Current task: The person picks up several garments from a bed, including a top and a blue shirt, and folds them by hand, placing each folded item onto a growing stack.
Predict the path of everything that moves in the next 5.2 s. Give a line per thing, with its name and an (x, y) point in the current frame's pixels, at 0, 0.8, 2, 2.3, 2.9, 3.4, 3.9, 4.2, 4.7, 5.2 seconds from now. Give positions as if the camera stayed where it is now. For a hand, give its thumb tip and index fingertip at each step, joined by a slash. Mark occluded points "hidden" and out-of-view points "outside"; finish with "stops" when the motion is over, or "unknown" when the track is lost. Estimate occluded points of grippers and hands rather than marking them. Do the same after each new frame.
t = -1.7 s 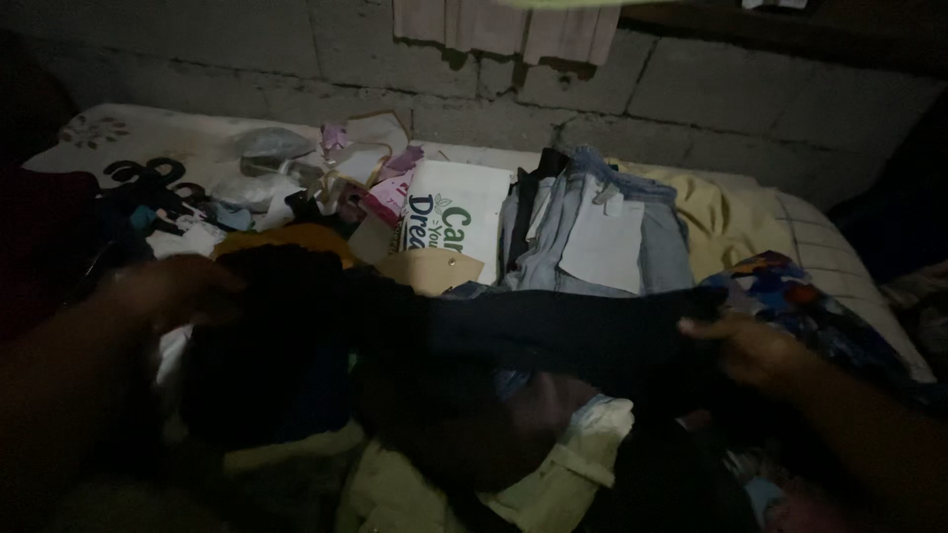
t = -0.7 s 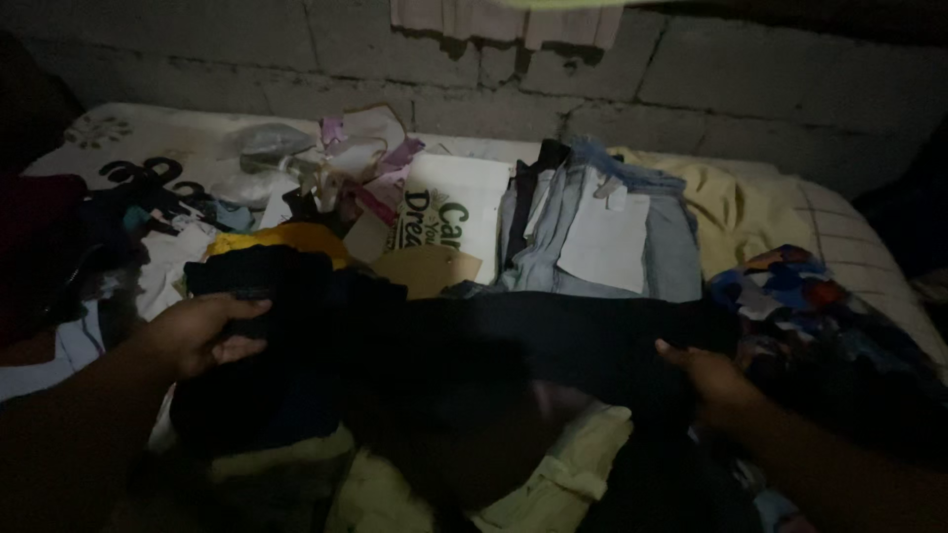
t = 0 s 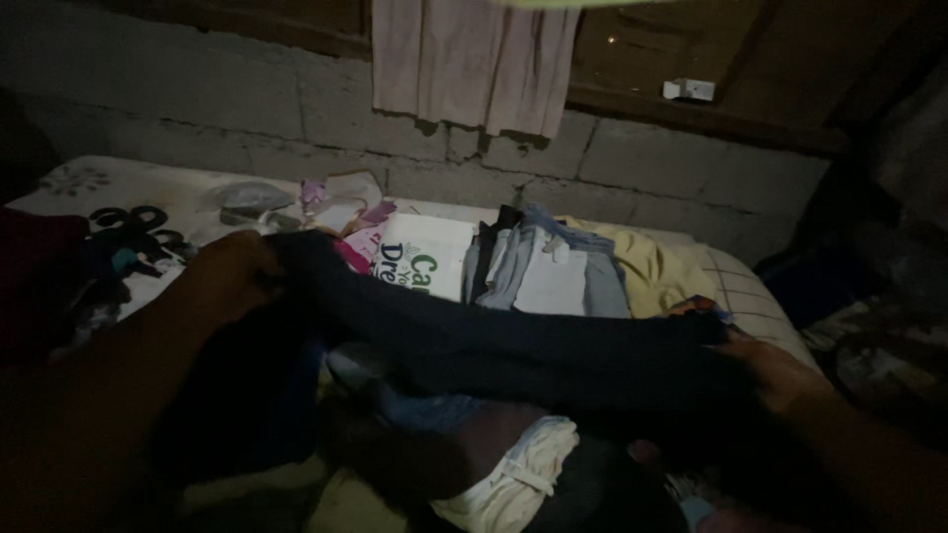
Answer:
plain black garment: (511, 355) (519, 358) (438, 354) (458, 355) (419, 337) (446, 351) (446, 350) (444, 351) (457, 365) (441, 362)
left hand: (275, 295)/(273, 273) (399, 275)/(400, 288) (357, 341)/(379, 308) (404, 340)/(398, 305) (470, 366)/(496, 365) (485, 421)/(494, 434) (479, 428)/(482, 428) (481, 374)/(500, 365) (397, 336)/(400, 311) (382, 327)/(375, 322)
right hand: (726, 353)/(721, 344) (592, 252)/(584, 248) (497, 363)/(510, 370) (515, 353)/(529, 334) (540, 317)/(539, 313) (574, 348)/(580, 322) (555, 334)/(561, 334) (539, 329)/(550, 344) (531, 353)/(563, 335) (473, 356)/(531, 337)

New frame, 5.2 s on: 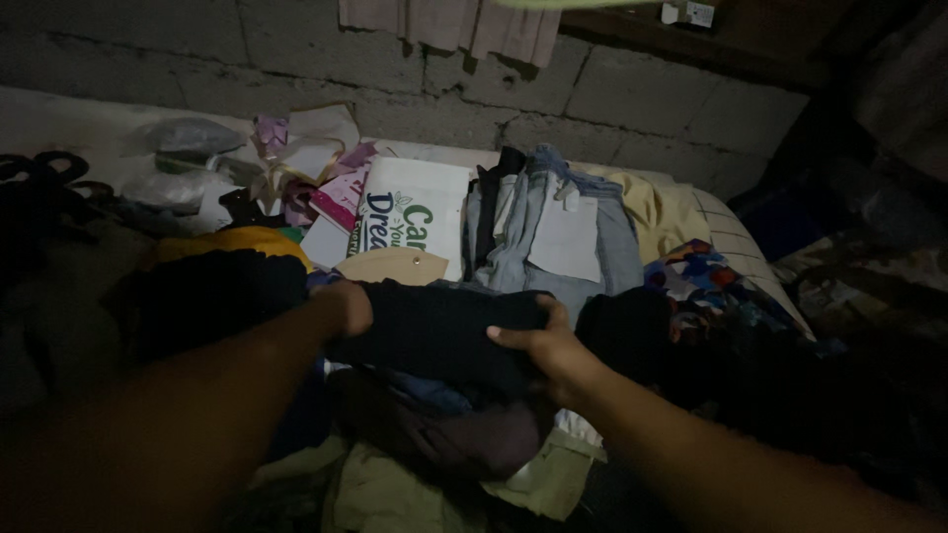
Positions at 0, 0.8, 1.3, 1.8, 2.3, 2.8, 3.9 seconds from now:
plain black garment: (441, 335) (455, 299) (468, 287) (545, 253) (643, 279) (642, 313) (622, 286)
left hand: (364, 301)/(353, 296) (417, 230)/(437, 280) (446, 224)/(493, 244) (512, 154)/(595, 176) (612, 185)/(692, 218) (575, 231)/(639, 262) (552, 270)/(565, 273)
right hand: (493, 330)/(540, 302) (467, 341)/(451, 246) (499, 356)/(438, 248) (697, 207)/(663, 214) (731, 278)/(655, 271) (900, 316)/(765, 297) (739, 272)/(691, 267)

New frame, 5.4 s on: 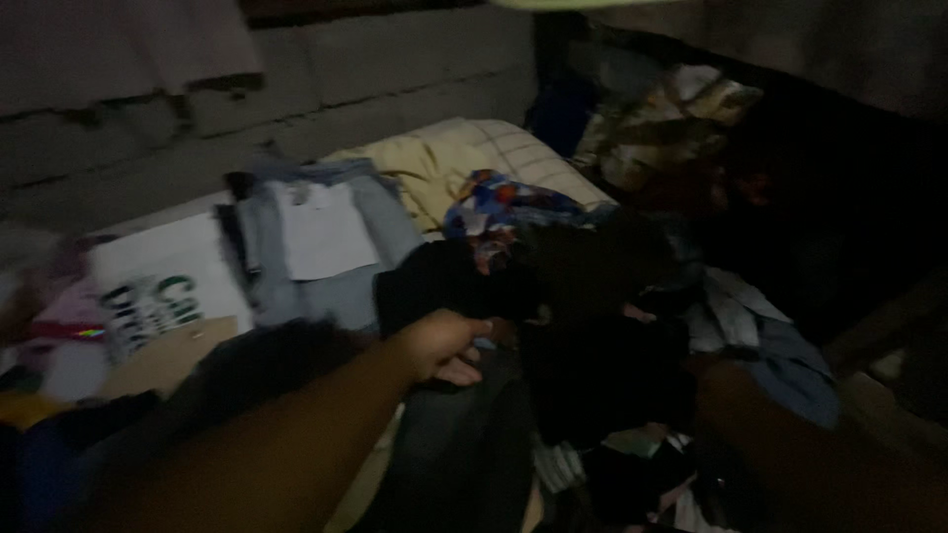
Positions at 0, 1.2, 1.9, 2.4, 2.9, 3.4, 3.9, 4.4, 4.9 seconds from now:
black top with small print: outside outside outside outside outside outside outside (50, 310) outside
left hand: (489, 325)/(480, 334) outside outside outside outside outside outside outside outside
right hand: (683, 345)/(673, 346) (212, 388)/(208, 392) outside outside outside outside outside (88, 253)/(8, 238) (255, 229)/(200, 211)

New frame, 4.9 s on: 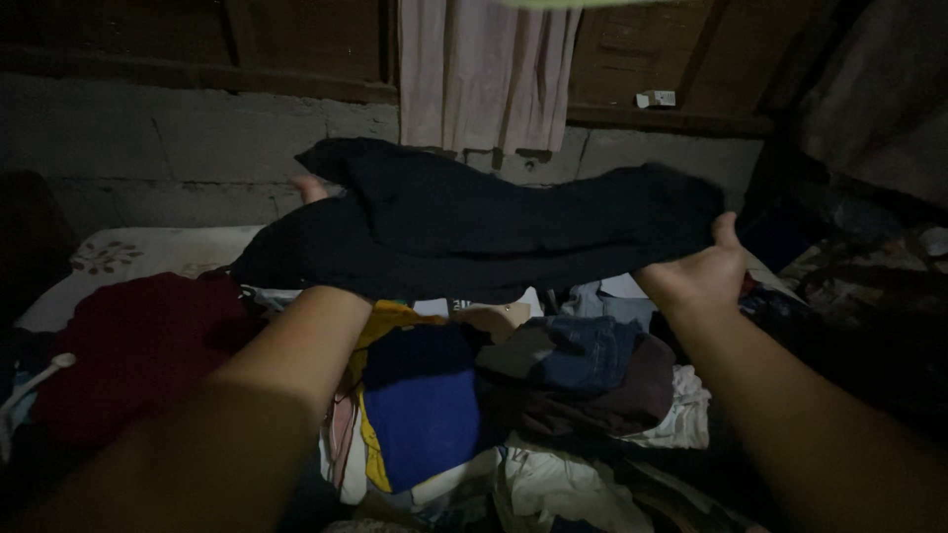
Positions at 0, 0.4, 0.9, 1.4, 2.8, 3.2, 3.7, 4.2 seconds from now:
black top with small print: (481, 230) (481, 236) (509, 199) (546, 229) (651, 358) (684, 371) (598, 366) (579, 363)
blue shirt: (422, 403) (422, 403) (422, 403) (422, 403) (422, 403) (422, 403) (422, 403) (387, 404)
left hand: (327, 142)/(378, 122) (322, 150)/(379, 129) (446, 142)/(507, 133) (524, 151)/(560, 170) (559, 312)/(563, 323) (575, 314)/(577, 326) (444, 376)/(436, 386) (363, 436)/(345, 452)
right hand: (732, 216)/(664, 199) (751, 223)/(672, 215) (571, 167)/(521, 181) (559, 215)/(516, 219) (733, 355)/(665, 341) (811, 357)/(751, 355) (631, 357)/(659, 349) (452, 415)/(458, 401)

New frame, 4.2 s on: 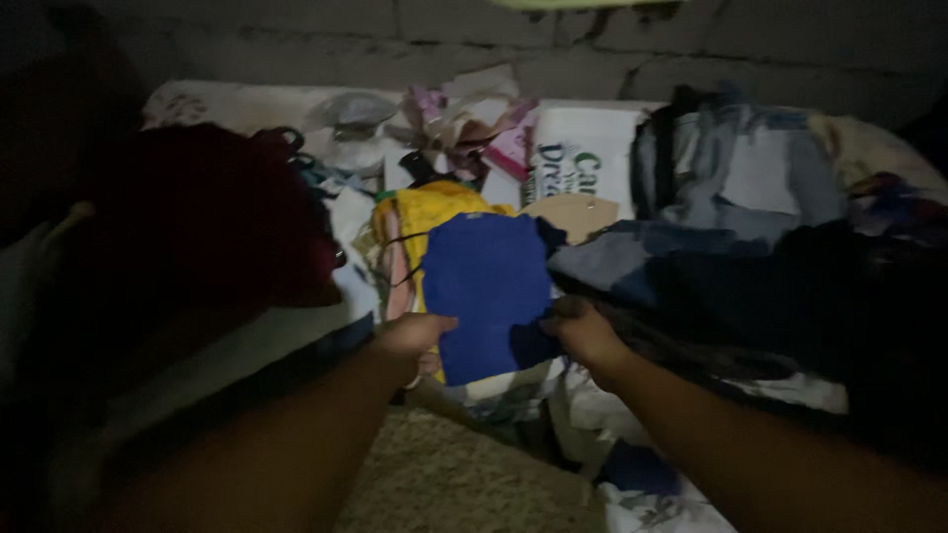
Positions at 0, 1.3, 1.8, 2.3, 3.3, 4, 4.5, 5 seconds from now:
blue shirt: (486, 296) (495, 230) (748, 193) (833, 327) (783, 289) stops
yellow patterned top: (430, 215) (430, 215) (430, 215) (430, 215) (470, 280) (444, 255) (443, 233) (485, 222)
left hand: (453, 318)/(434, 328) (488, 224)/(502, 218) (671, 169)/(698, 158) (707, 292)/(701, 293) (450, 328)/(437, 338) (512, 333)/(496, 287) (445, 262)/(469, 240) (462, 229)/(496, 207)
right hand: (545, 319)/(554, 307) (553, 242)/(518, 255) (941, 225)/(833, 180) outside (536, 318)/(527, 326) (547, 291)/(526, 293) (546, 269)/(531, 276) (562, 336)/(557, 348)

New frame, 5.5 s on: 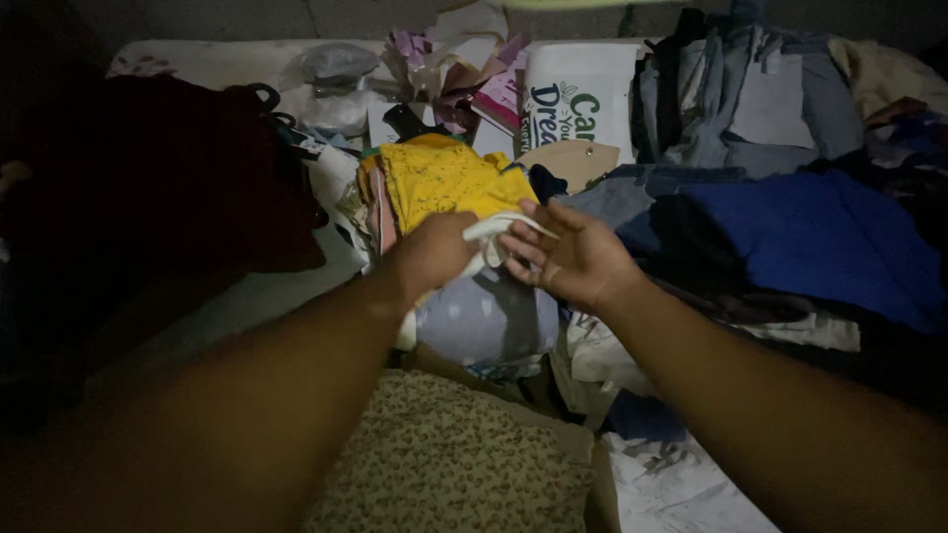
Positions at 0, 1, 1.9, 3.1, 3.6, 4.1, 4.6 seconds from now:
yellow patterned top: (452, 181) (434, 239) (434, 278) stops
white folded garment: (486, 244) (511, 314) (466, 368) stops
cream floral garment: (452, 456) (452, 456) outside hidden hidden hidden outside
left hand: (483, 247)/(484, 233) (463, 347)/(478, 312) (437, 405)/(439, 379) outside/(417, 466) outside/(432, 505) outside/(426, 507) outside/(416, 476)
right hand: (553, 205)/(523, 210) (532, 373)/(516, 382) (523, 435)/(502, 434) outside outside outside outside

